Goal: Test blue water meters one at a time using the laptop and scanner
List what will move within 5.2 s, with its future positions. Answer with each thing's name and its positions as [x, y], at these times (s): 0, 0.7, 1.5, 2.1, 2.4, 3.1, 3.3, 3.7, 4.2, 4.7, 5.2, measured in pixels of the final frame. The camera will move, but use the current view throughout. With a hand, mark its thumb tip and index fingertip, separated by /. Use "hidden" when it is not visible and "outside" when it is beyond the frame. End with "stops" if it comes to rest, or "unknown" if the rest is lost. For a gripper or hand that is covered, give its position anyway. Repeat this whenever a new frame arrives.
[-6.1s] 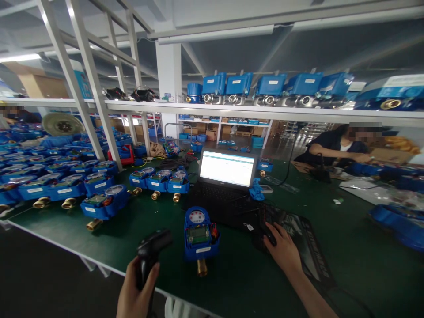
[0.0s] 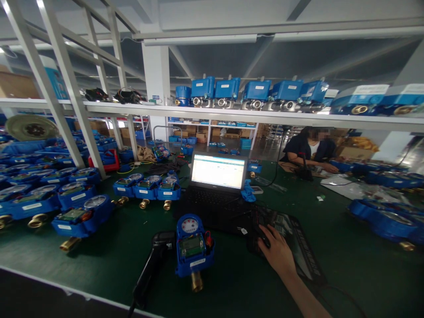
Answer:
right hand: [261, 238]/[260, 226] [262, 238]/[260, 226] [262, 238]/[261, 226] [260, 237]/[261, 225] [260, 237]/[261, 225] [260, 237]/[260, 224] [260, 237]/[260, 225] [260, 237]/[261, 225] [260, 237]/[261, 225] [259, 237]/[261, 224] [237, 238]/[236, 223]

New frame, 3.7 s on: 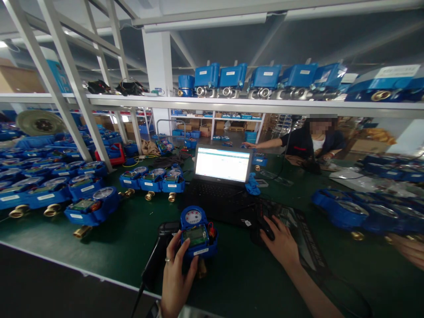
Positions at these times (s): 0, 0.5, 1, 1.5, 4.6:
blue water meter with brass fitting: [197, 236] [197, 236] [197, 236] [198, 236] [278, 185]
blue water meter with brass fitting: hidden hidden [382, 258] [382, 258] [408, 277]
right hand: [264, 228]/[265, 217] [264, 229]/[265, 217] [263, 229]/[265, 216] [241, 229]/[240, 215] [398, 253]/[390, 258]

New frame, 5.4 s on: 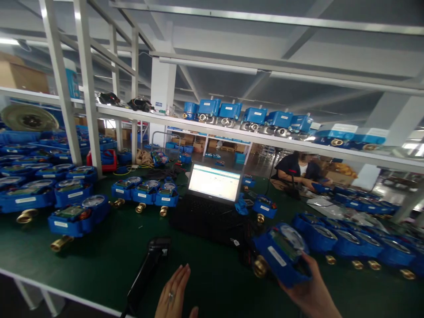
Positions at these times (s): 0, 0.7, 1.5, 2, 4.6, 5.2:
blue water meter with brass fitting: [282, 253] [199, 263] stops
left hand: [187, 300]/[187, 269] [185, 293]/[180, 266] stops
right hand: [296, 251]/[281, 250] [211, 240]/[202, 257] [252, 249]/[253, 237] stops

